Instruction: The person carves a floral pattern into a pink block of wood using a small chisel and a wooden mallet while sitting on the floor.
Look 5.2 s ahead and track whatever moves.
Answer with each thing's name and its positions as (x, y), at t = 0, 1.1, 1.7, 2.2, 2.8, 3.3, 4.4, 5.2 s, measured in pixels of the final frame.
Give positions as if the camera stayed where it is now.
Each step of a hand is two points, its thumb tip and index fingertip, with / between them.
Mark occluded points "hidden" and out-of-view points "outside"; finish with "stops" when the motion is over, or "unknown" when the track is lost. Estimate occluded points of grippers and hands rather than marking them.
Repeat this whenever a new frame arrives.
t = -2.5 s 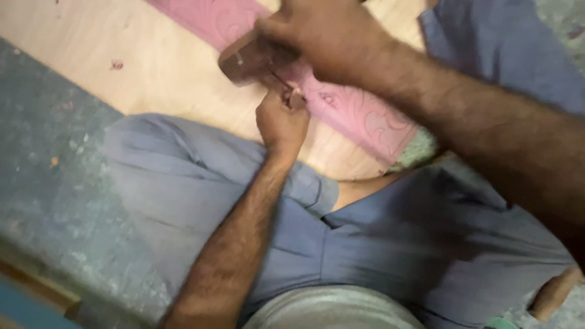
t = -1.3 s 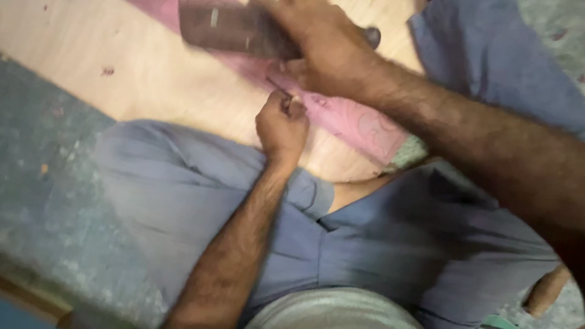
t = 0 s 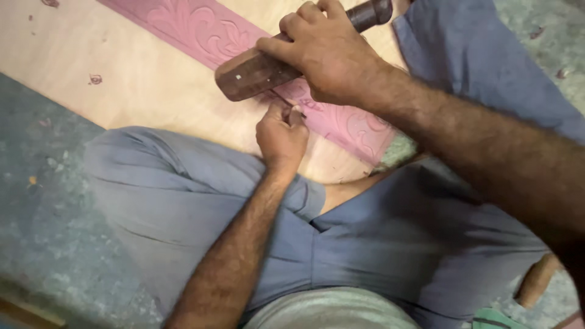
dark wooden mallet: (285, 55) (273, 53) (275, 61) (280, 58) (275, 56) (278, 48) (284, 63) (284, 63)
small thin metal chisel: (287, 101) (282, 97) (287, 101) (289, 101) (289, 103) (290, 106) (296, 110) (301, 114)
left hand: (298, 109)/(295, 113) (290, 104)/(289, 102) (297, 106)/(292, 110) (296, 108)/(293, 107) (297, 110)/(294, 110) (298, 112)/(296, 109) (304, 115)/(301, 117) (309, 120)/(307, 124)
right hand: (300, 69)/(266, 40) (280, 55)/(268, 39) (281, 67)/(260, 47) (295, 67)/(268, 38) (283, 76)/(260, 43) (282, 74)/(268, 38) (288, 93)/(258, 55) (303, 93)/(271, 55)

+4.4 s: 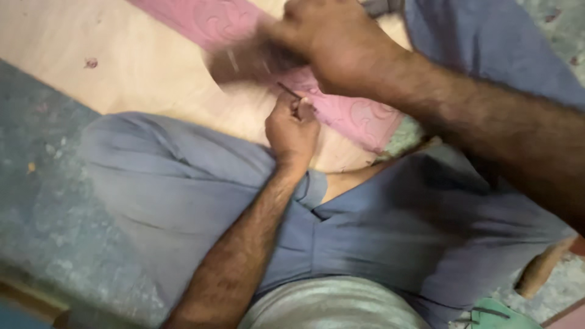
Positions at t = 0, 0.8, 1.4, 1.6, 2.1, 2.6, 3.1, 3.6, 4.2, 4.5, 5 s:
dark wooden mallet: (285, 44) (286, 44) (305, 57) (300, 37) (299, 41) (308, 56) (321, 62) (323, 71) (324, 69) (321, 70) (311, 61)
small thin metal chisel: (297, 96) (302, 100) (307, 102) (310, 104) (312, 105) (315, 108) (319, 112) stops
left hand: (306, 100)/(302, 103) (310, 106)/(308, 110) (317, 108)/(312, 112) (317, 111)/(314, 110) (320, 113)/(317, 117) (323, 114)/(322, 113) (327, 116)/(325, 116) (326, 120)/(326, 121) (331, 121)/(326, 125) (327, 121)/(324, 122) (327, 123)/(325, 129)
right hand: (289, 77)/(257, 34) (306, 77)/(272, 35) (316, 79)/(281, 33) (324, 78)/(289, 29) (322, 77)/(293, 22) (332, 76)/(297, 35) (339, 75)/(304, 46) (330, 87)/(293, 53) (338, 82)/(300, 44) (340, 82)/(303, 53) (336, 87)/(299, 52)

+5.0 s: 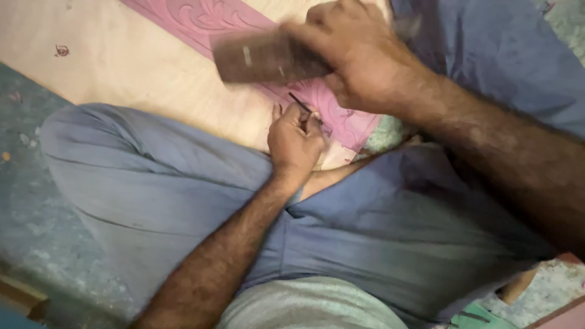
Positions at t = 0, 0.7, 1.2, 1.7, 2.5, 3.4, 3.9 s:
dark wooden mallet: (297, 51) (296, 58) (305, 60) (302, 61) (296, 56) (320, 77) (363, 48)
small thin metal chisel: (307, 109) (306, 110) (307, 110) (305, 112) (307, 113) (315, 123) (308, 119)
left hand: (314, 116)/(312, 122) (315, 117)/(313, 121) (314, 118)/(310, 120) (314, 120)/(312, 123) (318, 120)/(317, 119) (323, 126)/(321, 128) (323, 126)/(322, 125)
right hand: (324, 79)/(283, 40) (325, 80)/(280, 41) (334, 81)/(286, 46) (306, 85)/(275, 42) (321, 88)/(278, 47) (333, 91)/(297, 46) (373, 90)/(358, 24)

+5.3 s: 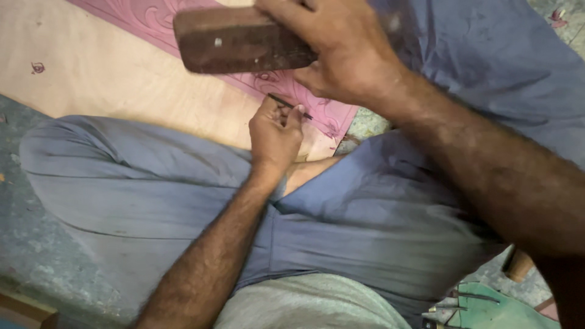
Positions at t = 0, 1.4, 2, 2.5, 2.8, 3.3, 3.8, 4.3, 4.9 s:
dark wooden mallet: (279, 38) (284, 59) (297, 65) (291, 52) (305, 60) (300, 46) (302, 52) (320, 68) (412, 5)
small thin metal chisel: (290, 106) (298, 113) (302, 115) (299, 109) (309, 114) (306, 115) (309, 115) (313, 119) (321, 98)
left hand: (301, 108)/(298, 107) (308, 116)/(305, 115) (311, 116)/(306, 117) (313, 115)/(313, 117) (311, 115)/(313, 116) (317, 119)/(315, 120) (320, 119)/(318, 117) (324, 121)/(323, 127) (331, 105)/(329, 99)
right hand: (284, 76)/(268, 9) (301, 87)/(261, 46) (287, 86)/(260, 42) (306, 74)/(267, 34) (310, 78)/(271, 34) (321, 79)/(281, 27) (323, 89)/(288, 34) (344, 78)/(301, 52) (378, 43)/outside

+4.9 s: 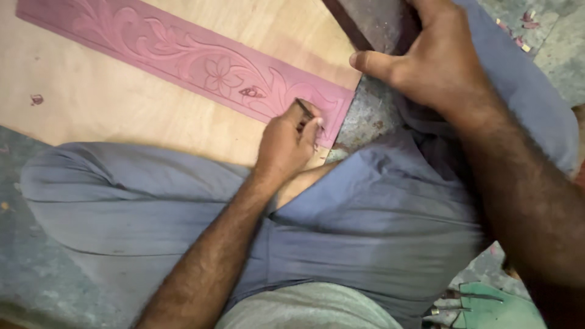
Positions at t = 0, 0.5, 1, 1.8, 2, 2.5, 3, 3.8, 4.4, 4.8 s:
dark wooden mallet: (388, 27) (387, 37) (396, 33) (390, 44) (365, 52) (321, 60) (275, 68) (279, 64) (288, 75) (277, 73)
small thin metal chisel: (309, 113) (194, 100) (208, 101) (278, 97) (257, 98) (276, 120) (283, 124) (287, 122) (294, 126) (293, 125)
left hand: (319, 121)/(317, 114) (210, 108)/(207, 105) (232, 116)/(237, 114) (280, 109)/(294, 109) (270, 125)/(273, 116) (289, 127)/(286, 126) (295, 126)/(294, 127) (299, 126)/(300, 126) (301, 127)/(300, 131) (306, 126)/(302, 131)
right hand: (357, 63)/(374, 0) (364, 73)/outside (373, 69)/(409, 6) (368, 78)/(402, 18) (346, 93)/(374, 31) unknown

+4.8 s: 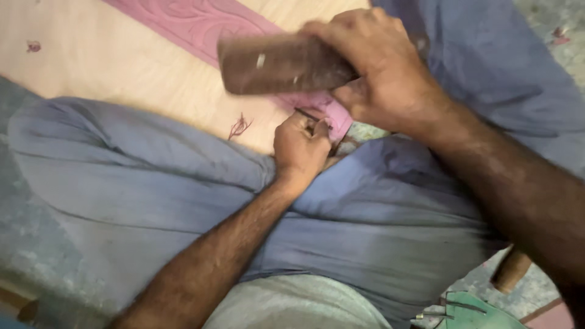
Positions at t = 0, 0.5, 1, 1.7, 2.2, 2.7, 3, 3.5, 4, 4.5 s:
dark wooden mallet: (315, 62) (330, 61) (336, 65) (403, 23) (386, 53) (442, 9) outside outside outside outside
small thin metal chisel: (313, 117) (315, 119) (316, 119) (335, 84) (349, 92) hidden hidden hidden hidden (357, 86)
left hand: (328, 120)/(322, 125) (328, 122)/(328, 123) (329, 121)/(328, 122) (333, 92)/(334, 86) (346, 101)/(351, 99) (224, 100)/(213, 108) (353, 148)/(344, 150) (315, 86)/(322, 92) (337, 100)/(338, 98) (348, 102)/(341, 108)
right hand: (339, 94)/(306, 42) (356, 87)/(322, 35) (359, 80)/(320, 43) (374, 68)/outside (380, 88)/(398, 5) (406, 38)/outside (397, 41)/outside (395, 42)/outside (396, 29)/outside (397, 10)/outside

